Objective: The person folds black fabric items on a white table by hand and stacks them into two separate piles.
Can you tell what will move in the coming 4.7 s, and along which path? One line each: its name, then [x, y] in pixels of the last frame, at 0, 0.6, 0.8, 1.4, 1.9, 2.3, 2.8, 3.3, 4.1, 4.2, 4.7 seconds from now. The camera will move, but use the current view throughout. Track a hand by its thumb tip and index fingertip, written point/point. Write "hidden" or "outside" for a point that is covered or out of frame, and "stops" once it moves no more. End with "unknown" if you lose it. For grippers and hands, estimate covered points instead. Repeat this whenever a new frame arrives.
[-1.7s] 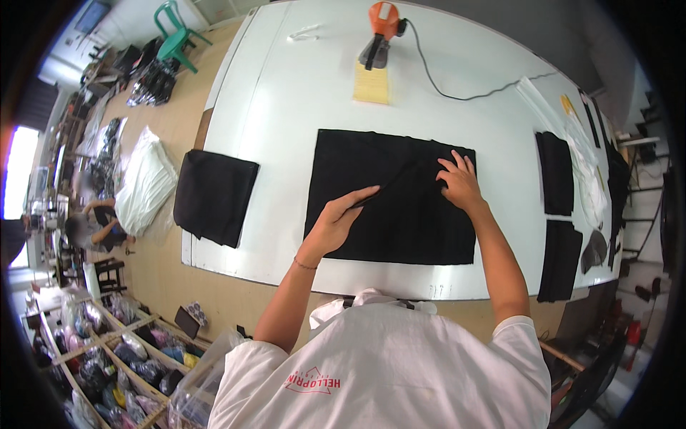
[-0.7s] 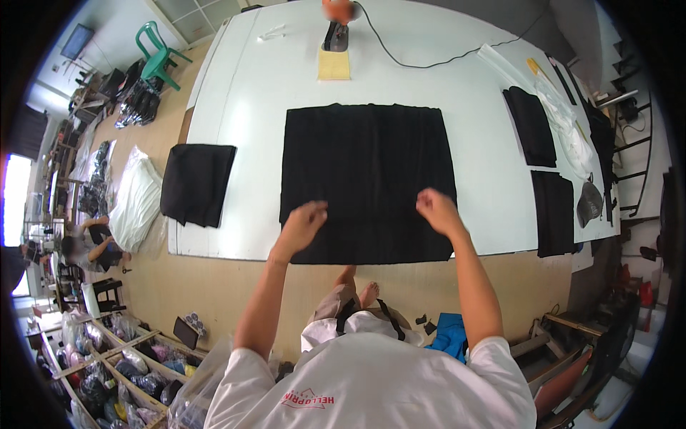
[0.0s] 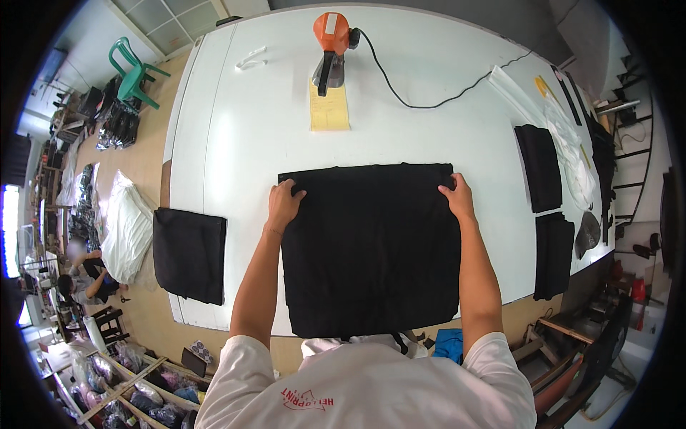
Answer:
black fabric panel: [370, 225] [365, 226] [367, 225] [368, 224] [372, 225] [336, 229] [328, 228] [324, 231] [324, 198] stops
left hand: [303, 192]/[293, 184] [317, 218]/[312, 212] [325, 222]/[318, 215] [279, 262]/[282, 265] [297, 288]/[299, 288] [291, 286]/[300, 285] [302, 284]/[305, 281] [300, 287]/[301, 288] [315, 201]/[305, 191] [322, 206]/[310, 191] [327, 210]/[317, 188]
right hand: [441, 185]/[451, 177] [325, 211]/[317, 202] [333, 211]/[324, 204] [402, 271]/[399, 268] [454, 263]/[455, 260] [305, 291]/[306, 282] [364, 272]/[378, 261] [382, 272]/[378, 250] [364, 192]/[365, 195] [363, 194]/[364, 197] [343, 189]/[360, 165]

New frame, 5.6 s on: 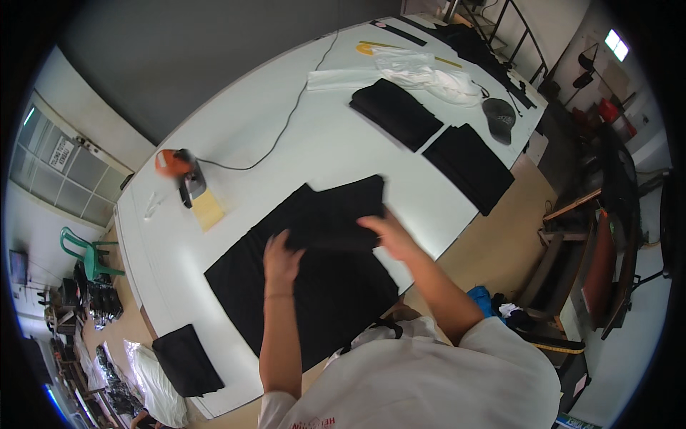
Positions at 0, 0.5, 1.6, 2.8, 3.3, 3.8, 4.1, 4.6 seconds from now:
black fabric panel: [337, 217] [469, 164] stops
black fabric panel: [316, 284] [316, 284] [300, 283] [276, 282] [286, 269] stops
left hand: [281, 234]/[282, 227] [437, 168]/[434, 169] [311, 364]/[309, 360] [205, 294]/[215, 291] [222, 280]/[220, 284] [238, 256]/[222, 246] [248, 310]/[226, 307] [268, 341]/[249, 336]
right hand: [361, 219]/[360, 204] [496, 169]/[497, 171] [395, 302]/[392, 303] [329, 207]/[328, 209] [310, 204]/[318, 192] [318, 187]/[323, 172] [360, 238]/[373, 219] [375, 252]/[380, 240]

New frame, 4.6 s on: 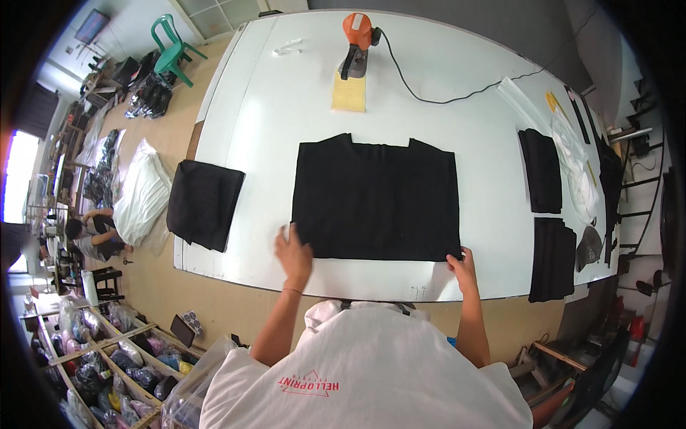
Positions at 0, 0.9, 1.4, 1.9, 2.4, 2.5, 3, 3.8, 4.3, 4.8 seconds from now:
black fabric panel: [376, 202] [332, 201] [332, 205] [336, 232] [340, 230] [342, 227] [338, 222] [466, 208] [557, 148] [541, 165]
left hand: [304, 245]/[292, 227] [309, 250]/[320, 255] [305, 254]/[302, 257] [306, 274]/[302, 268] [293, 214]/[298, 218] [294, 211]/[297, 214] [343, 230]/[332, 209] [379, 245]/[379, 240] [375, 249]/[373, 249] [382, 254]/[379, 258]
right hand: [449, 252]/[456, 247] [339, 256]/[342, 228] [367, 266]/[363, 245] [385, 273]/[382, 266] [377, 199]/[376, 196] [379, 197]/[382, 191] [348, 209]/[350, 187] [486, 199]/[490, 187] [556, 171]/[553, 169] [559, 159]/[574, 165]

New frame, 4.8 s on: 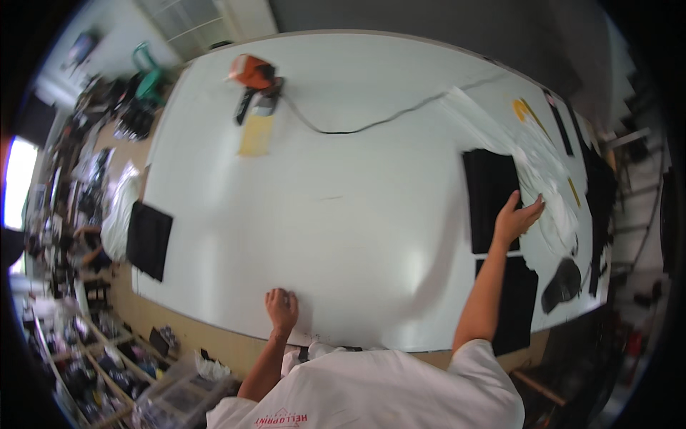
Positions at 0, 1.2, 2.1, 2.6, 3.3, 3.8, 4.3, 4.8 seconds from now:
black fabric panel: [149, 240] [149, 240] [181, 258] [75, 261] [193, 269] [239, 235] [287, 263] [276, 267]
left hand: [291, 293]/[287, 297] [229, 259]/[237, 268] [181, 265]/[191, 265] [25, 241]/[23, 239] [121, 199]/[131, 196] [170, 261]/[181, 252] [203, 250]/[222, 253] [205, 208]/[208, 202]
right hand: [517, 190]/[542, 196] [281, 261]/[293, 242] [232, 315]/[249, 292] [194, 303]/[220, 261] [335, 255]/[336, 235] [372, 321]/[366, 295] [385, 315]/[385, 302] [371, 308]/[389, 300]

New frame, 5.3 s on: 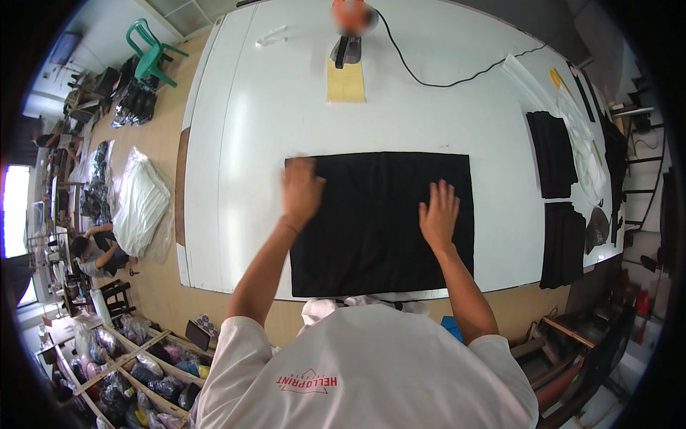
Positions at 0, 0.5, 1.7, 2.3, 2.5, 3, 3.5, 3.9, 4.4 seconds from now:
black fabric panel: [381, 223] [380, 223] [380, 291] stops
black fabric panel: hidden hidden [380, 228] [380, 221] [380, 221] [374, 219] stops
left hand: [322, 178]/[313, 158] [332, 200]/[332, 184] [345, 284]/[345, 276] [299, 185]/[292, 177] [297, 182]/[289, 178] [309, 189]/[302, 190] [338, 203]/[330, 184] [340, 205]/[334, 184] [283, 221]/[284, 218]
right hand: [424, 202]/[434, 183] [414, 204]/[405, 189] [421, 290]/[421, 278] [445, 176]/[451, 173] [458, 175]/[463, 172] [368, 192]/[368, 180] [339, 191]/[336, 184] [340, 193]/[337, 185] [381, 221]/[376, 216]

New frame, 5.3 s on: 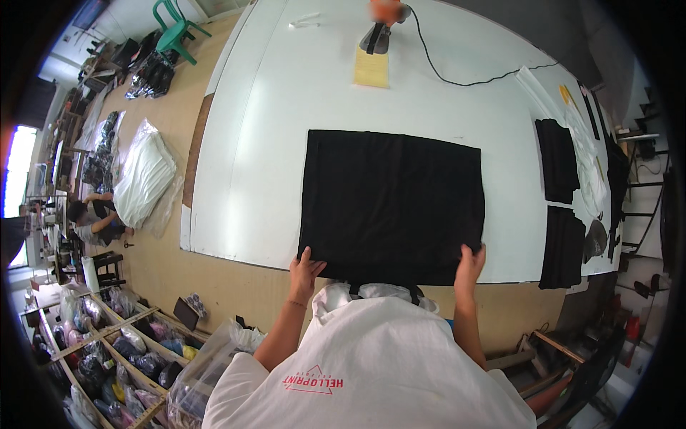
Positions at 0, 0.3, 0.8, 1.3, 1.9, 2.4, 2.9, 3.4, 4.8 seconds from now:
black fabric panel: [392, 202] [358, 192] [351, 203] [351, 201] [351, 201] [348, 181] [354, 164] [358, 162] [582, 209]
left hand: [307, 248]/[310, 250] [299, 248]/[314, 248] [316, 257]/[303, 251] [352, 252]/[347, 227] [334, 277]/[338, 245] [282, 201]/[301, 209] [310, 170]/[308, 173] [314, 156]/[307, 154] [353, 223]/[344, 203]
right hand: [462, 245]/[468, 239] [325, 257]/[325, 247] [406, 257]/[397, 232] [366, 248]/[360, 223] [407, 211]/[389, 192] [389, 212]/[390, 199] [393, 146]/[399, 145] [401, 143]/[407, 141] [596, 213]/[590, 212]

